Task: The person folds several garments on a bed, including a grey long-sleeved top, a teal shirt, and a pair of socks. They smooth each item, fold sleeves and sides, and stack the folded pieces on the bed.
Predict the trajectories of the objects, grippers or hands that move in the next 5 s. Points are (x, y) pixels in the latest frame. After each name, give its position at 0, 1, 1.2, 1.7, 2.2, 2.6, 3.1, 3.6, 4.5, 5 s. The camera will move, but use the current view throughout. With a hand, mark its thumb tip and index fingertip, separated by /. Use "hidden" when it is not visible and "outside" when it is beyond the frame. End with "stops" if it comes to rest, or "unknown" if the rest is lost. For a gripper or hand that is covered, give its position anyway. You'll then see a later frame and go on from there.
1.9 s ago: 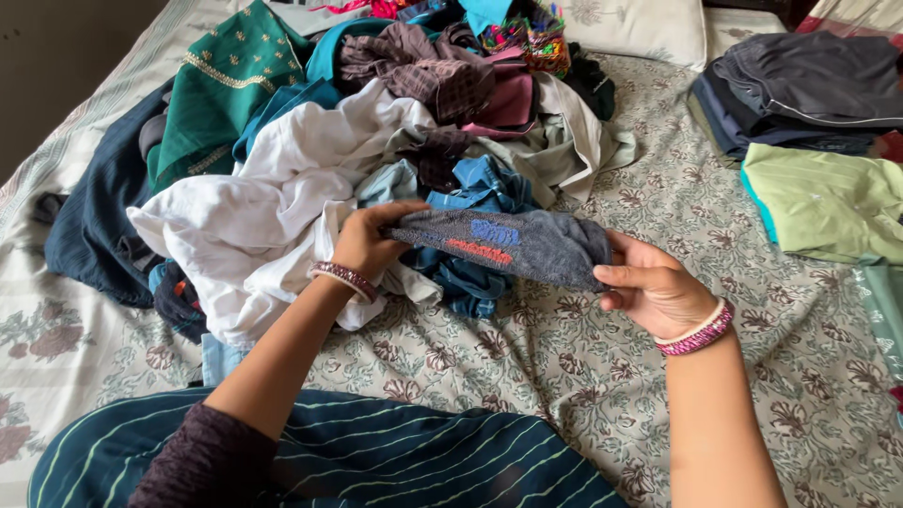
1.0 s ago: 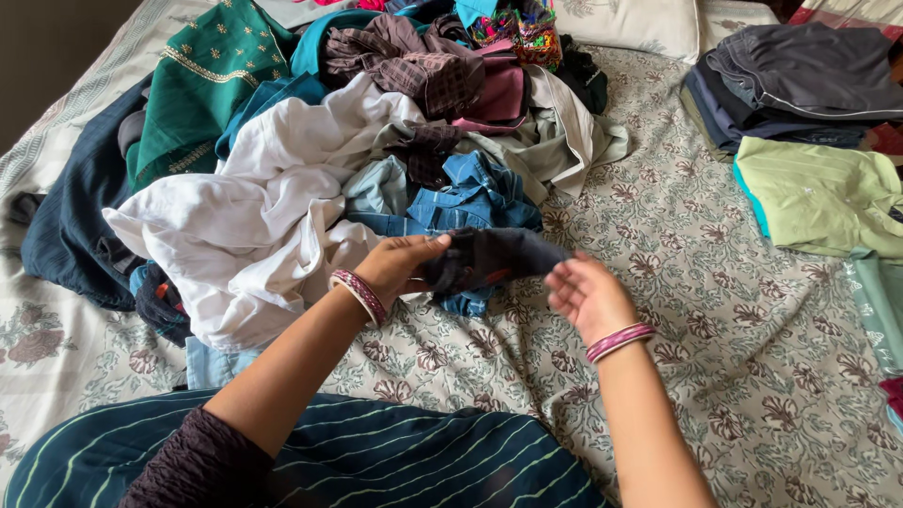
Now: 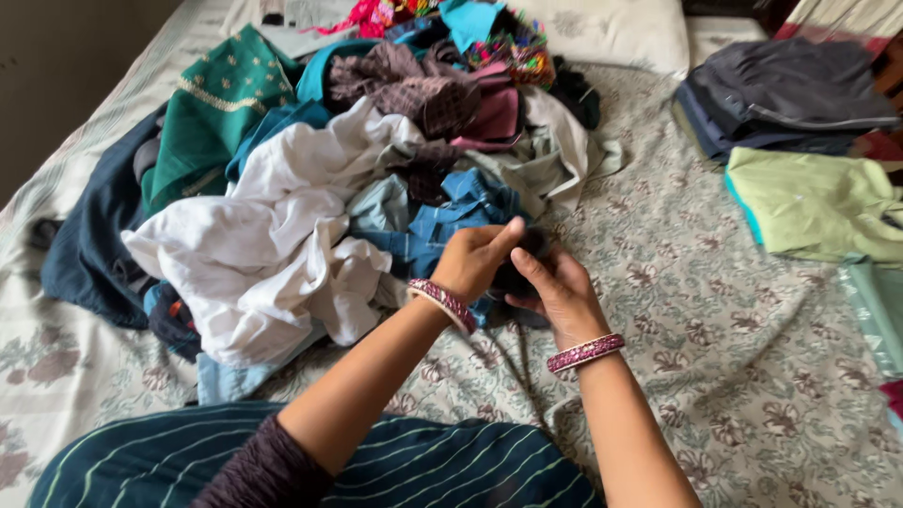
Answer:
dark grey socks with red and blue marks: (519, 268) (701, 306) (732, 304) (701, 314) (745, 315) (817, 316) (788, 279) (797, 272) (801, 285) (801, 285)
left hand: (520, 224)/(527, 239) (642, 335)/(637, 318) (660, 301)/(628, 312) (622, 269)/(639, 280) (661, 263)/(684, 273) (682, 288)/(675, 286) (699, 373)/(698, 293) (718, 339)/(709, 293) (474, 278)/(443, 250) (276, 257)/(230, 164)
right hand: (526, 255)/(521, 248) (754, 206)/(730, 204) (802, 247)/(779, 242) (705, 341)/(714, 344) (728, 323)/(712, 315) (790, 317)/(780, 298) (801, 284)/(825, 265) (735, 291)/(762, 273) (564, 304)/(579, 252) (472, 220)/(456, 189)

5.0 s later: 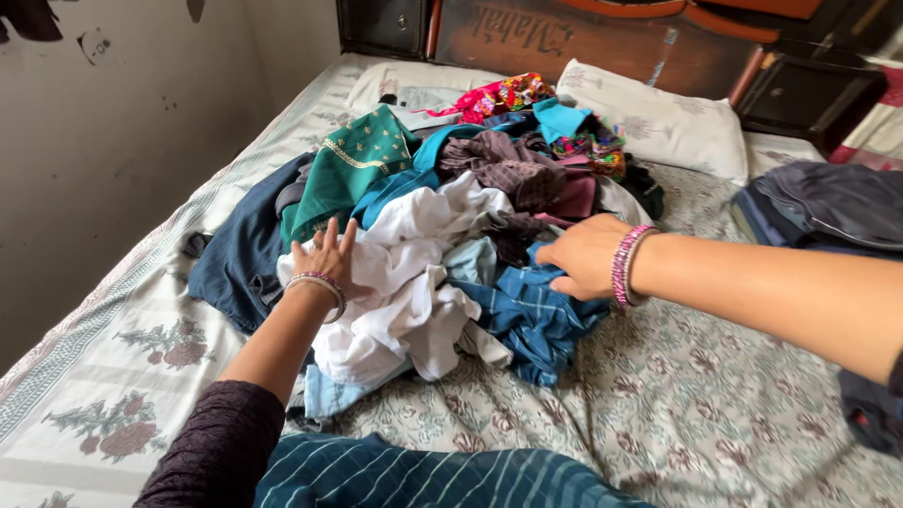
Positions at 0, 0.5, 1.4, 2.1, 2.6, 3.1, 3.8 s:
teal long-sleeved shirt: (395, 192) (395, 192) (403, 241) (554, 227) (725, 253) (593, 291) (512, 271)
white garment: (395, 282) (385, 279) (381, 326) (367, 315) (367, 315) (324, 250) (357, 308)
blue checked shirt: (536, 313) (536, 313) (536, 313) (519, 319) (507, 323) (413, 199) (308, 195)
left hand: (375, 299)/(354, 220) (368, 308)/(373, 292) (428, 229)/(403, 218) (624, 299)/(610, 267) (541, 361)/(583, 340) (399, 208)/(408, 195) (280, 248)/(281, 230)
right hand: (557, 290)/(544, 262) (447, 243)/(409, 191) (456, 335)/(433, 302) (608, 192)/(597, 170) (787, 210)/(761, 202) (669, 283)/(677, 303) (516, 284)/(544, 282)

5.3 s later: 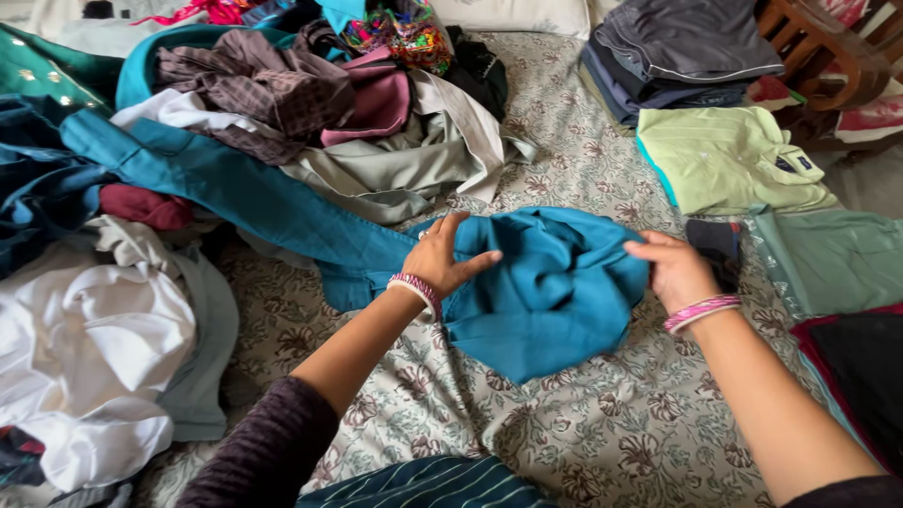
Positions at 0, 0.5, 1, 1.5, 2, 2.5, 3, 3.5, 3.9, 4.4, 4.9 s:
teal long-sleeved shirt: (515, 282) (520, 295) (505, 285) (507, 224) (534, 236) (510, 234) (474, 270) (486, 272) (502, 276) (520, 195) (436, 160)
left hand: (495, 259)/(462, 215) (487, 262)/(485, 235) (455, 221)/(452, 206) (361, 171)/(366, 154) (495, 282)/(474, 202) (523, 232)/(509, 221) (505, 310)/(495, 289) (520, 341)/(513, 287) (534, 187)/(524, 162) (458, 180)/(426, 161) outside
right hand: (629, 245)/(616, 237) (614, 283)/(620, 262) (599, 255)/(613, 248) (712, 186)/(690, 190) (678, 169)/(646, 171) (666, 166)/(668, 153) (596, 261)/(615, 226) (598, 266)/(608, 264) (570, 231)/(559, 222) outside/(599, 12) outside

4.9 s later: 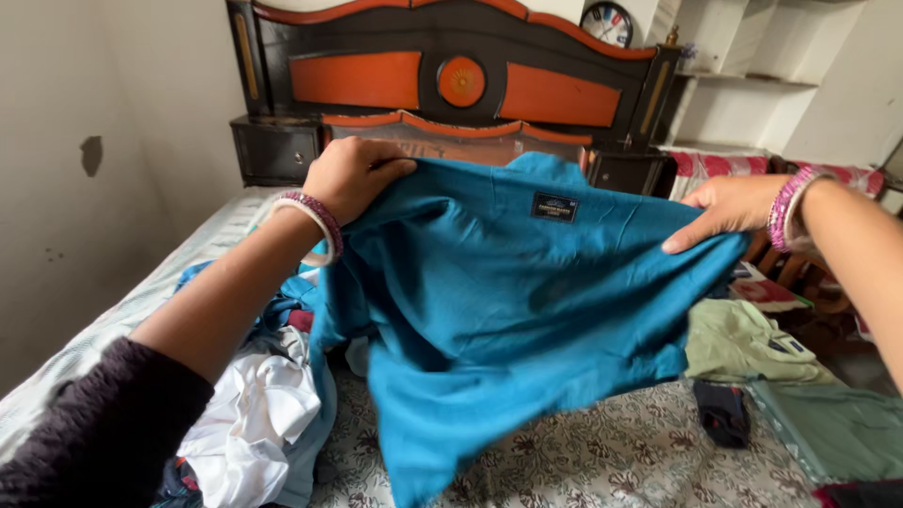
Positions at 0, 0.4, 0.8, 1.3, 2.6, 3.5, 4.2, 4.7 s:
teal long-sleeved shirt: (508, 303) (494, 299) (490, 326) (505, 371) (523, 385) (514, 353) (528, 244) (582, 329)
left hand: (409, 168)/(404, 162) (343, 115)/(343, 127) (444, 186)/(472, 155) (524, 192)/(532, 180) (523, 268)/(512, 259) (369, 244)/(346, 218) (264, 82)/(237, 48) (325, 155)/(321, 137)
right hand: (660, 245)/(667, 228) (629, 169)/(628, 188) (570, 156)/(578, 159) (538, 187)/(518, 201) (623, 216)/(611, 224) (703, 254)/(692, 236) (887, 124)/(866, 106) outside

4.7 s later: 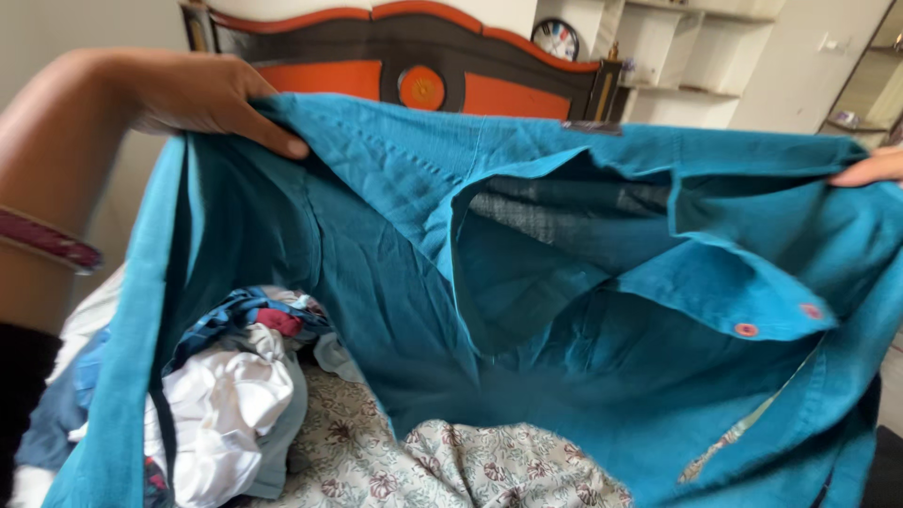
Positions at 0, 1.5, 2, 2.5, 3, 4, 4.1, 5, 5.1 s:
teal long-sleeved shirt: (522, 296) (504, 395) (505, 398) (523, 409) (521, 384) (526, 397) (522, 395) (514, 471) (512, 474)
left hand: (305, 154)/(298, 140) (451, 424)/(416, 409) (431, 444)/(425, 458) (440, 464)/(430, 470) (495, 393)/(467, 376) (435, 398)/(448, 397) (422, 403)/(436, 402) outside outside
right hand: (808, 167)/(785, 175) (582, 452)/(597, 461) (608, 486)/(631, 451) (684, 470)/(694, 458) (520, 482)/(557, 411) outside/(559, 471) outside/(577, 475) outside outside

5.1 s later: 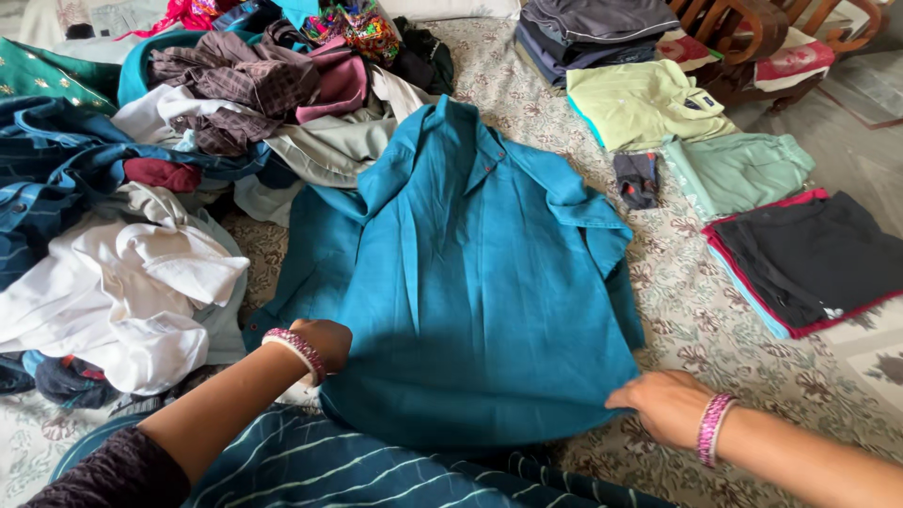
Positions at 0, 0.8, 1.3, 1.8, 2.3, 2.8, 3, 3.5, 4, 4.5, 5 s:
teal long-sleeved shirt: (473, 282) (468, 281) (465, 267) (462, 254) (463, 264) (472, 263) (479, 260) (476, 262) (479, 271) (512, 274) (496, 266)
left hand: (330, 364)/(326, 360) (310, 239)/(297, 236) (352, 206)/(324, 180) (249, 103)/(246, 127) (290, 144)/(289, 138) (427, 152)/(430, 153) (390, 192)/(372, 185) (399, 261)/(359, 231) (381, 346)/(366, 349) (506, 347)/(476, 362) (425, 296)/(394, 285)
right hand: (648, 418)/(612, 403) (619, 252)/(628, 243) (634, 235)/(653, 198) (567, 259)/(565, 225) (494, 242)/(498, 214) (462, 187)/(461, 195) (497, 167)/(487, 174) (544, 134)/(565, 123) (451, 282)/(454, 250) (525, 310)/(530, 292) (460, 383)/(471, 361)

